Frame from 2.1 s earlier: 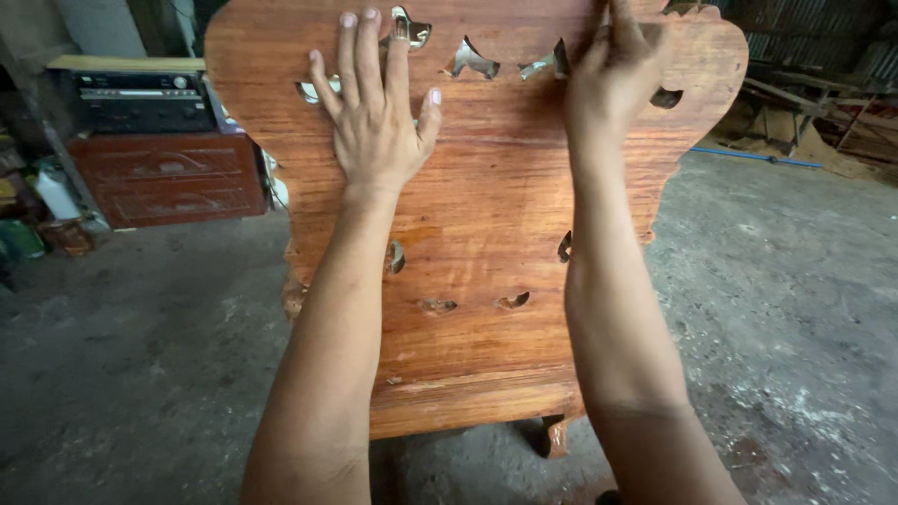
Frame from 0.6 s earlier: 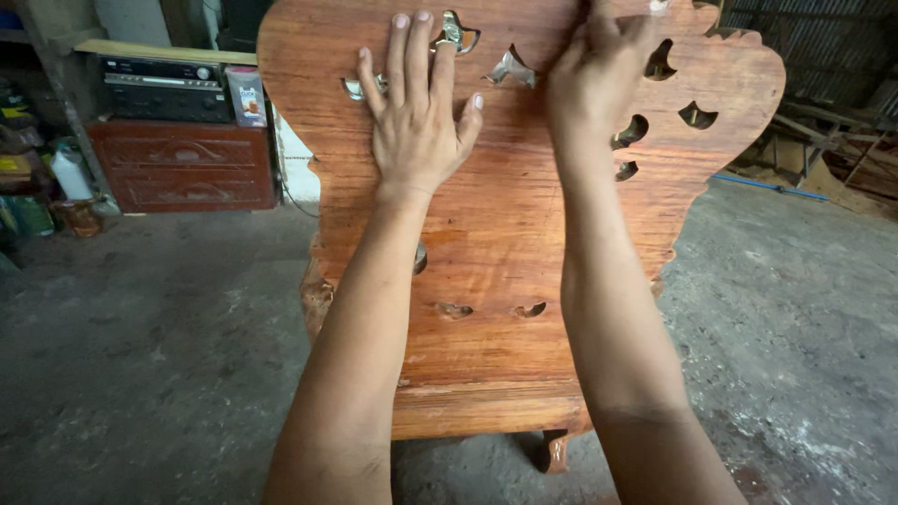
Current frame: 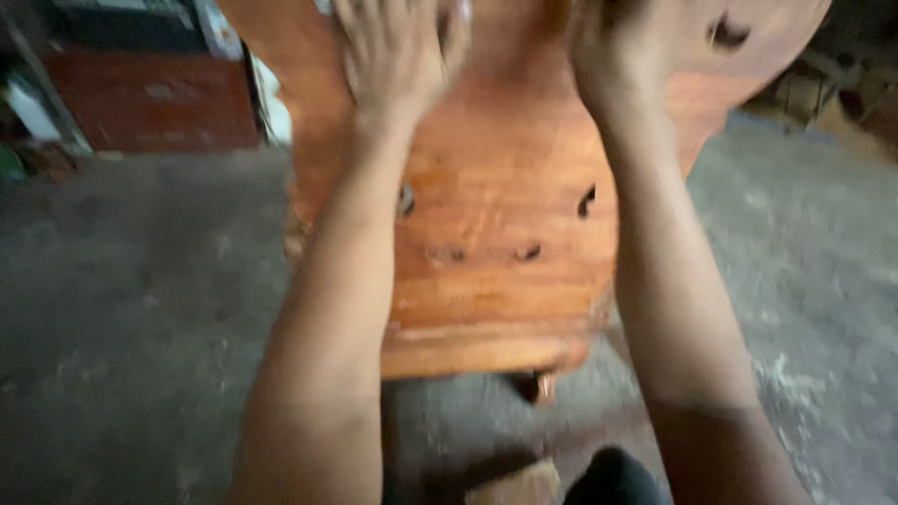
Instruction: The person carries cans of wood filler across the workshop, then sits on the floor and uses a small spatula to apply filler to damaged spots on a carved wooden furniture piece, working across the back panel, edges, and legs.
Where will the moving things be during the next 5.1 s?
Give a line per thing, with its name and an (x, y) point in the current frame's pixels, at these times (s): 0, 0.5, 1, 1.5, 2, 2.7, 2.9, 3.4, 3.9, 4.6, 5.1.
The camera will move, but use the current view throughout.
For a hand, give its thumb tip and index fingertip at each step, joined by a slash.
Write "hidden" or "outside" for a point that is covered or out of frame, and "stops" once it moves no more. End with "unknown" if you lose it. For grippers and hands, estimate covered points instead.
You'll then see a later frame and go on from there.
small black-handled spatula: hidden (582, 365) (560, 410) (589, 395) (570, 433) (552, 459) (568, 420) (577, 375) (601, 312) (754, 102) (771, 68)
wooden scrap board with filler: (516, 487) (516, 487) outside (544, 458) (544, 426) (534, 428) (530, 441) (540, 458) (581, 455) stops

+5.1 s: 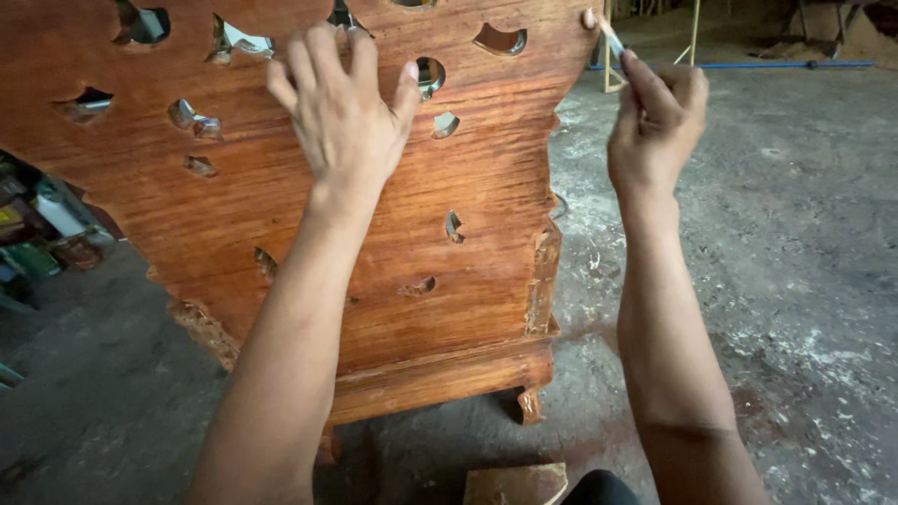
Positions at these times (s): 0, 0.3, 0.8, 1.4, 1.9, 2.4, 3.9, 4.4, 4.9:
small black-handled spatula: (619, 50) (609, 49) (596, 44) (608, 40) (605, 28) (601, 30) (561, 255) (566, 270) (572, 333)
right hand: (627, 85)/(623, 58) (614, 84)/(609, 57) (607, 79)/(607, 46) (610, 84)/(602, 48) (617, 72)/(611, 32) (604, 59)/(602, 21) (570, 276)/(570, 262) (567, 287)/(566, 272) (575, 350)/(574, 340)

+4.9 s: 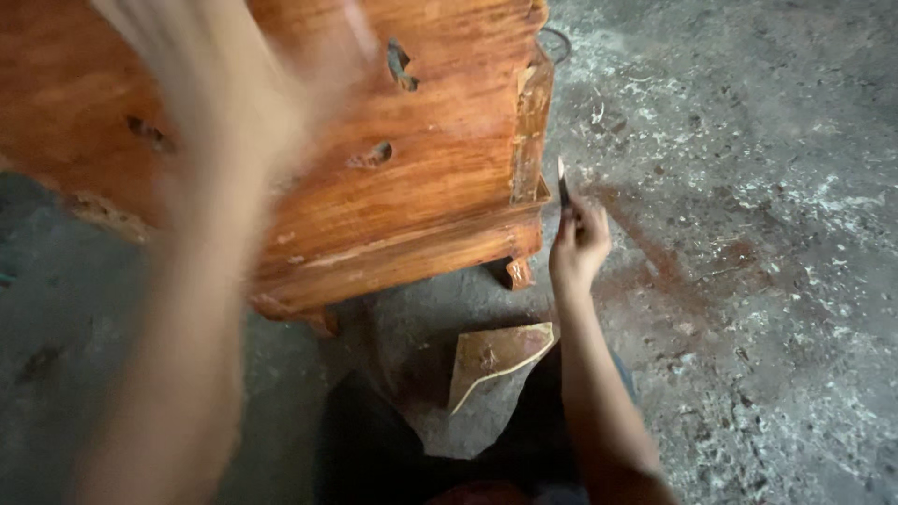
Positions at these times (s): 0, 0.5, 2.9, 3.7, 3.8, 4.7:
small black-handled spatula: (564, 192) (556, 249) hidden (365, 205) (315, 216) (287, 209)
right hand: (566, 212)/(566, 200) (566, 262)/(564, 251) outside (383, 217)/(380, 213) (331, 226)/(333, 222) (265, 194)/(259, 181)

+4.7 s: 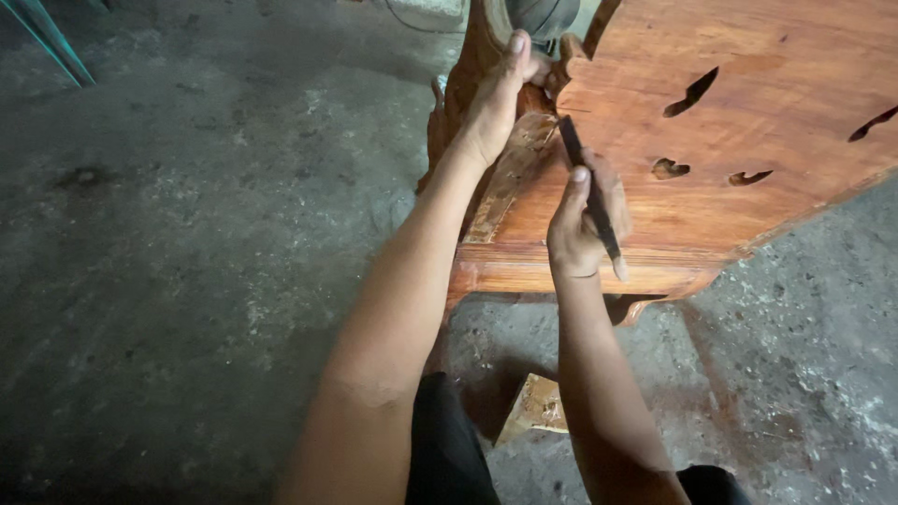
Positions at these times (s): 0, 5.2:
small black-handled spatula: (592, 196) (538, 235)
right hand: (580, 171)/(588, 158) (551, 251)/(539, 232)

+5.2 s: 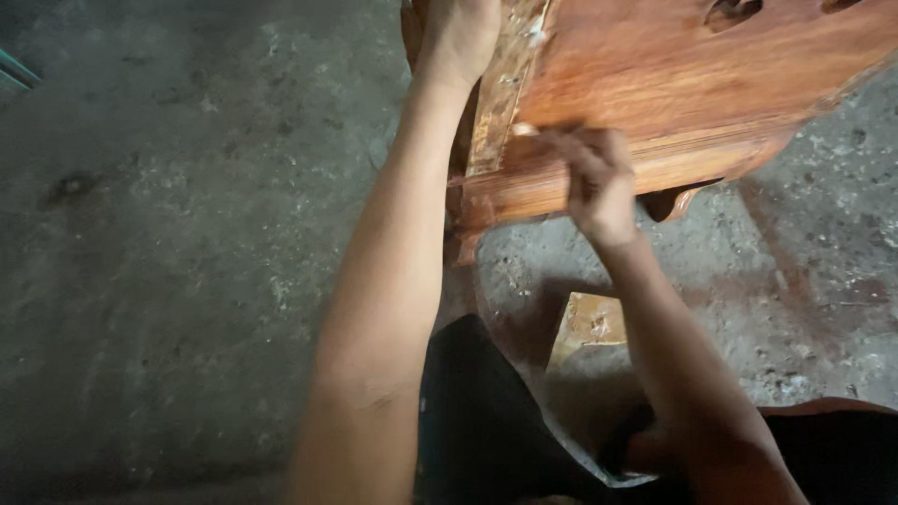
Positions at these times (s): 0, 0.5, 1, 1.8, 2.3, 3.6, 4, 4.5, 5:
small black-handled spatula: (554, 139) hidden hidden (514, 227) (516, 222) (522, 212) (515, 218) stops
right hand: (573, 154)/(554, 135) (625, 256)/(608, 244) (540, 233)/(536, 224) (524, 232)/(509, 222) (524, 230)/(509, 218) (536, 220)/(522, 208) stops

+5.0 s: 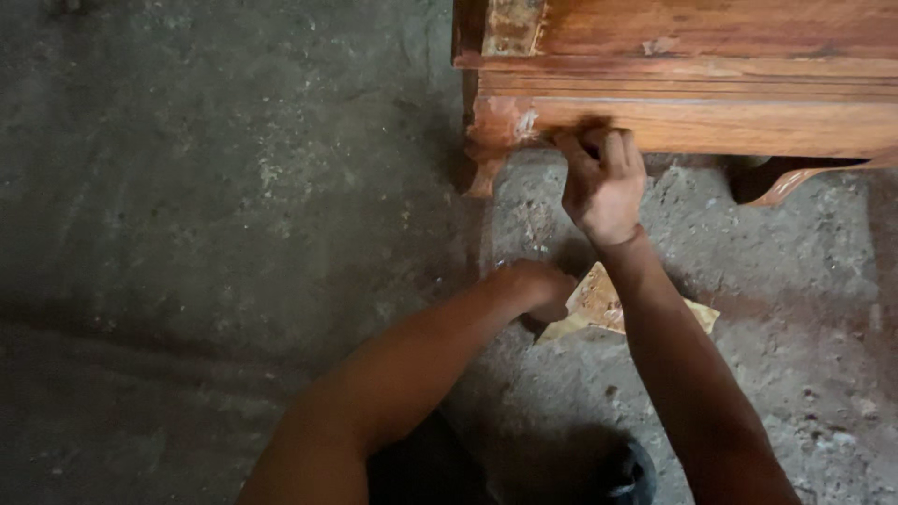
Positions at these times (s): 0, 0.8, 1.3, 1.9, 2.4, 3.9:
small black-handled spatula: (558, 136) (559, 120) (535, 135) (735, 148) (879, 156) (883, 145)
left hand: (565, 310)/(564, 296) (554, 309)/(554, 293) (552, 310)/(550, 301) (528, 302)/(527, 277) (531, 298)/(533, 268) (523, 306)/(526, 276)
right hand: (578, 153)/(562, 130) (578, 140)/(559, 114) (565, 146)/(548, 119) (829, 228)/(819, 201) (863, 184)/(877, 169) (858, 161)/(881, 137)

